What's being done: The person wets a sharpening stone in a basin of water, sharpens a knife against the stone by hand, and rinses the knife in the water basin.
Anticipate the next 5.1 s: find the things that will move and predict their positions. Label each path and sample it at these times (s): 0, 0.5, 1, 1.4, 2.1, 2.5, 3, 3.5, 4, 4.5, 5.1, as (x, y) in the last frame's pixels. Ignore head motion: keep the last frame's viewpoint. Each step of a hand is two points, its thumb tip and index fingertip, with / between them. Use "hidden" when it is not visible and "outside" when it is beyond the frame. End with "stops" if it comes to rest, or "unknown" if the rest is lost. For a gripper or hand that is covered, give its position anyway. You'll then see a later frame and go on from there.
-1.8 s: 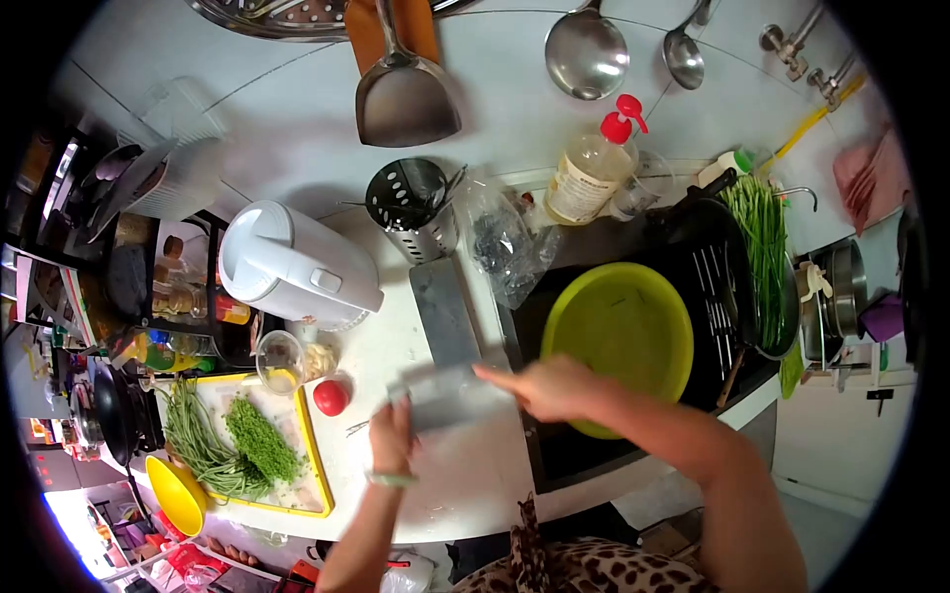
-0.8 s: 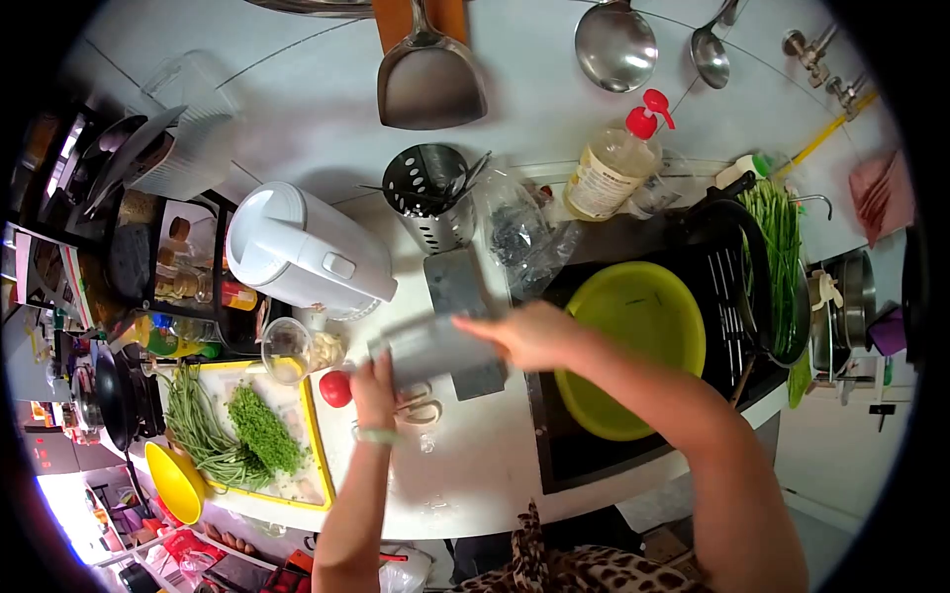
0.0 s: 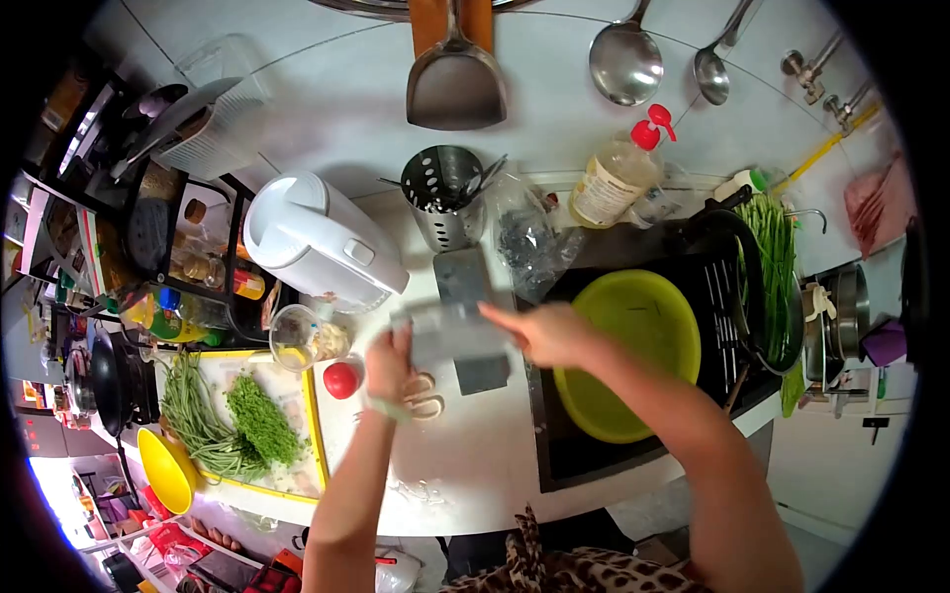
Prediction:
steel cleaver with wooden handle: (459, 334) (458, 336) (476, 404) (472, 394) (449, 343) (468, 344) (501, 397) (501, 388) (478, 329) (470, 346) (470, 388)
left hand: (397, 310)/(400, 330) (396, 308)/(398, 327) (403, 365)/(406, 382) (401, 356)/(406, 373) (385, 316)/(389, 332) (406, 313)/(409, 325) (433, 346)/(432, 354) (439, 343)/(434, 344) (422, 300)/(417, 312) (408, 315)/(404, 333) (397, 353)/(395, 370)
right hand: (517, 331)/(478, 297) (513, 327)/(476, 293) (528, 377)/(484, 345) (525, 366)/(480, 335) (505, 331)/(466, 298) (527, 344)/(490, 306) (548, 382)/(516, 344) (545, 376)/(519, 336) (530, 341)/(505, 299) (521, 348)/(493, 303) (522, 370)/(481, 338)

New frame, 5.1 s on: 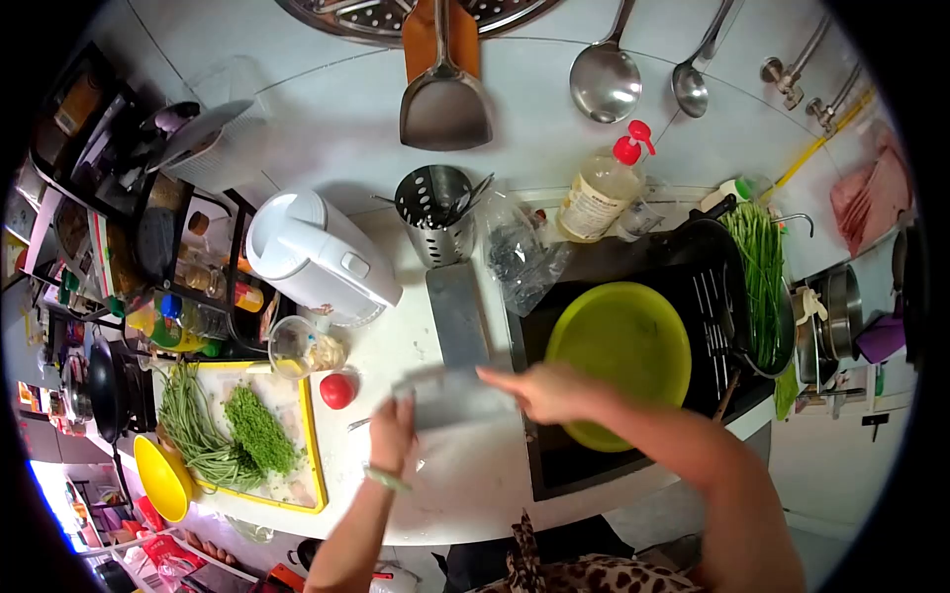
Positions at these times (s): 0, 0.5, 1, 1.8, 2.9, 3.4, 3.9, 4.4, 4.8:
steel cleaver with wooden handle: (462, 397) (434, 339) (448, 375) (460, 400) (454, 372) (484, 409) (445, 344) (439, 359) (436, 359)
left hand: (390, 364)/(389, 381) (375, 323)/(381, 342) (384, 353)/(390, 370) (391, 369)/(396, 384) (392, 342)/(394, 363) (417, 370)/(416, 381) (388, 329)/(391, 348) (375, 339)/(379, 358) (375, 343)/(380, 363)
right hand: (512, 379)/(471, 348) (495, 332)/(449, 302) (507, 356)/(458, 328) (513, 367)/(463, 342) (511, 356)/(468, 325) (526, 384)/(484, 351) (502, 340)/(462, 308) (497, 347)/(450, 316) (498, 349)/(446, 319)

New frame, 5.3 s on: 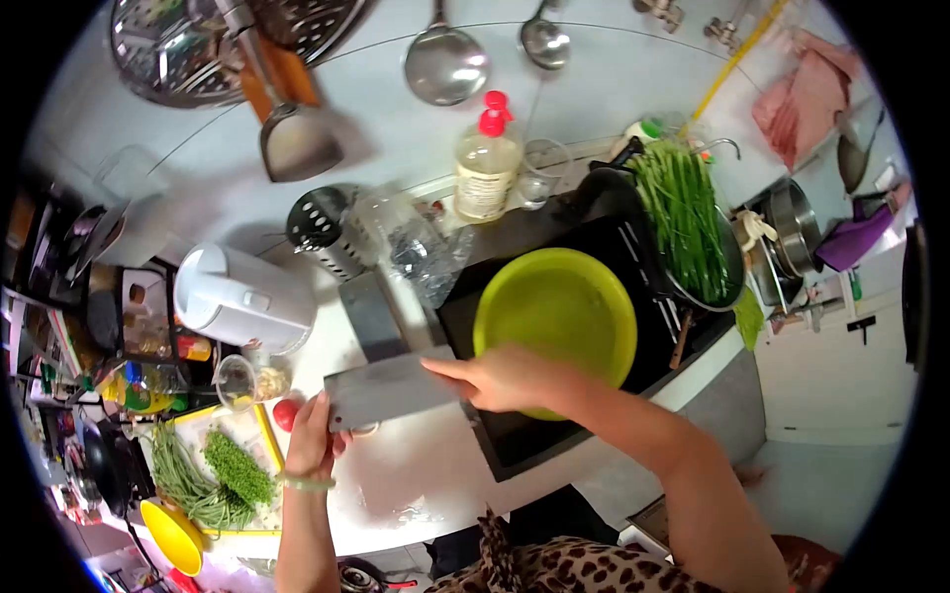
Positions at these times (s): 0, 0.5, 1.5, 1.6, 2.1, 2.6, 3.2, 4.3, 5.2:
steel cleaver with wooden handle: (398, 387) (584, 322) (590, 309) (592, 307) (607, 326) (586, 314) (613, 336) (590, 341) (610, 339)
left hand: (310, 365)/(328, 378) (501, 330)/(502, 328) (620, 367)/(619, 320) (619, 366)/(620, 319) (546, 298)/(527, 274) (622, 330)/(616, 313) (590, 324)/(579, 289) (630, 341)/(615, 303) (511, 307)/(526, 316)
right hand: (465, 367)/(420, 340) (592, 344)/(597, 350) (624, 305)/(619, 329) (626, 304)/(623, 331) (637, 313)/(648, 350) (613, 306)/(613, 333) (641, 315)/(653, 351) (635, 343)/(631, 336) (640, 338)/(634, 331)

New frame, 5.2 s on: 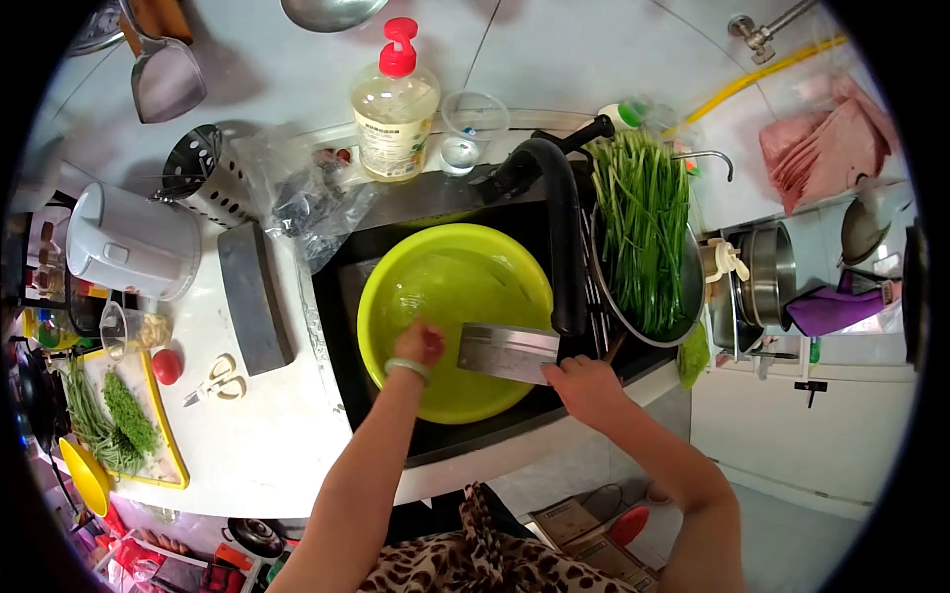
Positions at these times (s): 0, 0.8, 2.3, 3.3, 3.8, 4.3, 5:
steel cleaver with wooden handle: (512, 354) (494, 358) (501, 409) (483, 334) (472, 333) (483, 340) (495, 312)
right hand: (549, 362)/(543, 353) (533, 370)/(532, 361) (525, 429)/(525, 415) (576, 126)/(567, 147) (550, 104)/(550, 130) (544, 349)/(533, 309) (531, 319)/(515, 333)

